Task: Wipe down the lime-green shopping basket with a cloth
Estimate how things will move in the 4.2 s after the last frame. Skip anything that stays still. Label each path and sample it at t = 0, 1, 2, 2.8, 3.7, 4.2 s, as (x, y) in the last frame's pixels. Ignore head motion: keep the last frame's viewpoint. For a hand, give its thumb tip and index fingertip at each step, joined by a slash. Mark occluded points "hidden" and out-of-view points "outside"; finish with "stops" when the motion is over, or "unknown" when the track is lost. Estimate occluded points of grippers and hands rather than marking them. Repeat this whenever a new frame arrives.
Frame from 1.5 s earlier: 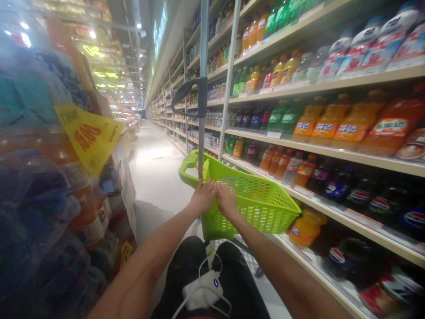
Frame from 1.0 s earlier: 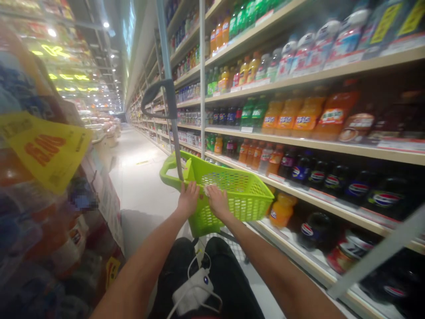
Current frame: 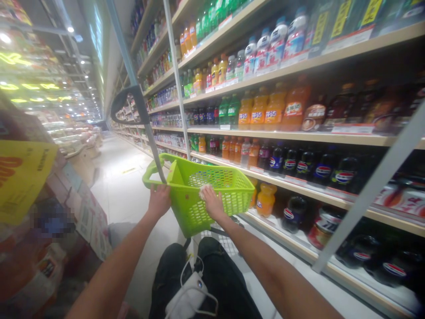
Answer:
lime-green shopping basket cart: (203, 191) (189, 191) (173, 192) (173, 197) (177, 193) (173, 195)
small white cloth: (203, 193) (187, 192) (181, 176) (183, 181) (194, 170) (190, 172)
left hand: (168, 188)/(171, 180) (161, 197)/(158, 182) (182, 193)/(182, 177) (171, 192)/(169, 174) stops
right hand: (208, 193)/(202, 183) (191, 189)/(186, 180) (184, 176)/(181, 168) (186, 177)/(182, 170) (197, 171)/(192, 164) (196, 172)/(191, 163)

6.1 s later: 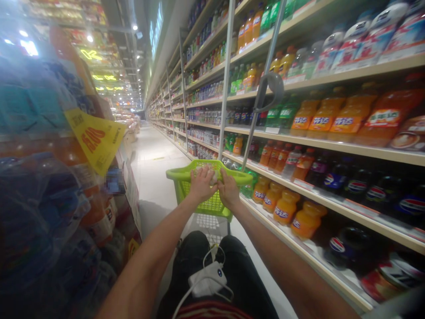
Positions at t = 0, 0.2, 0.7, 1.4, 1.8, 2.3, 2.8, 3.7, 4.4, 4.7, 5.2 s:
lime-green shopping basket cart: (206, 190) (207, 187) (206, 186) (206, 185) (205, 182) (203, 181) (193, 178) (201, 178) (202, 181) (204, 179) (205, 178)
small white cloth: (207, 168) (205, 169) (190, 169) (194, 173) (194, 173) (198, 174) (198, 174) (221, 172) (217, 177) (229, 167) (231, 169)
left hand: (215, 176)/(213, 165) (212, 173)/(212, 166) (198, 172)/(200, 165) (194, 168)/(196, 162) (193, 167)/(193, 163) (197, 171)/(198, 165) (195, 171)/(198, 164) (218, 172)/(221, 168) (213, 188)/(212, 172) (211, 186)/(212, 171) (209, 186)/(209, 170)
right hand: (218, 175)/(219, 163) (217, 176)/(217, 164) (218, 177)/(216, 166) (220, 179)/(216, 168) (223, 175)/(220, 166) (227, 164)/(228, 159) (207, 167)/(202, 165) (233, 168)/(231, 165) (217, 179)/(215, 167) (235, 169)/(229, 164) (229, 175)/(226, 165)

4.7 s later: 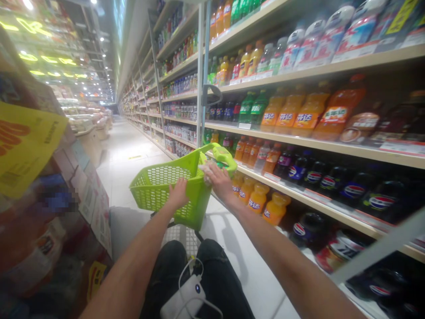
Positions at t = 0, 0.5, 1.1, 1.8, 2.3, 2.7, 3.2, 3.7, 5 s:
small white cloth: (205, 168) (207, 170) (201, 195) (199, 198) (191, 192) (182, 179) (166, 185) (154, 198) (158, 199)
right hand: (211, 171)/(205, 165) (206, 177)/(202, 166) (204, 199)/(197, 195) (202, 201)/(195, 198) (196, 197)/(189, 193) (185, 186)/(178, 180) (172, 192)/(164, 187) (158, 201)/(153, 196) (160, 202)/(155, 197)

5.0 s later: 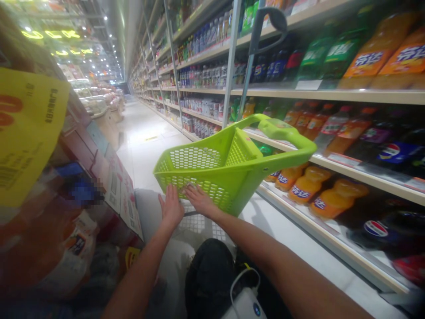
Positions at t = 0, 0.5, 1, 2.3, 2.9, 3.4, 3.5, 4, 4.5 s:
small white cloth: (188, 189) (194, 181) (202, 173) (216, 171) (228, 161) (226, 172) (229, 161) (243, 181) (264, 156)
left hand: (178, 198)/(175, 179) (184, 197)/(182, 177) (194, 195)/(192, 174) (206, 195)/(203, 183) (206, 197)/(203, 179) (212, 198)/(212, 178) (212, 196)/(211, 175) (230, 199)/(232, 176) (245, 186)/(245, 162)
right hand: (190, 192)/(184, 186) (201, 187)/(193, 181) (211, 179)/(201, 172) (218, 177)/(210, 171) (228, 173)/(219, 166) (227, 184)/(218, 177) (229, 173)/(220, 165) (244, 187)/(234, 182) (277, 160)/(269, 149)

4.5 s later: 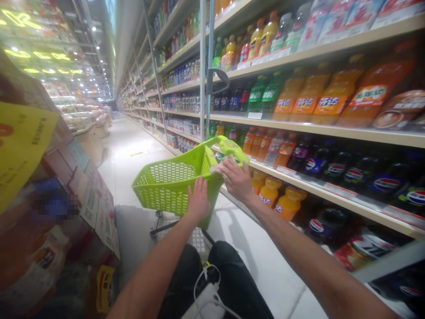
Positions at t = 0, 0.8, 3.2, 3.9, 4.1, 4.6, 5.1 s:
lime-green shopping basket cart: (185, 182) (188, 186) (182, 187) (182, 192) (181, 192) (184, 192) (183, 187)
small white cloth: (216, 168) (224, 177) (205, 172) (209, 182) (230, 170) (213, 181) (206, 202)
left hand: (206, 192)/(206, 173) (203, 203)/(205, 188) (207, 181)/(206, 170) (211, 177)/(212, 176) (205, 181)/(203, 170) (195, 199)/(194, 178) (190, 210)/(191, 190)
right hand: (225, 171)/(219, 163) (223, 173)/(219, 163) (204, 168)/(203, 160) (218, 182)/(205, 174) (231, 171)/(222, 161) (213, 185)/(204, 178) (207, 203)/(199, 199)

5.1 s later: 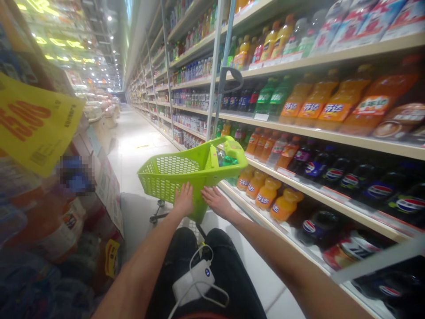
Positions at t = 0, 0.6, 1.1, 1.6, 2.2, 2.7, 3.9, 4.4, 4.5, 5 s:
lime-green shopping basket cart: (186, 175) (187, 175) (187, 175) (190, 173) (193, 173) (193, 172) (195, 177) stops
small white cloth: (205, 190) (199, 189) (187, 179) (174, 174) (160, 173) (153, 173) (210, 166) (214, 166) stops
left hand: (191, 195)/(193, 179) (183, 198)/(185, 182) (177, 197)/(178, 182) (170, 196)/(170, 182) (157, 195)/(158, 182) (151, 193)/(152, 180) (165, 186)/(165, 171) unknown
right hand: (206, 191)/(199, 187) (202, 190)/(194, 187) (189, 183)/(182, 180) (175, 178)/(168, 175) (161, 178)/(154, 176) (155, 178)/(149, 175) (209, 163)/(206, 161) (214, 163)/(210, 158) stops

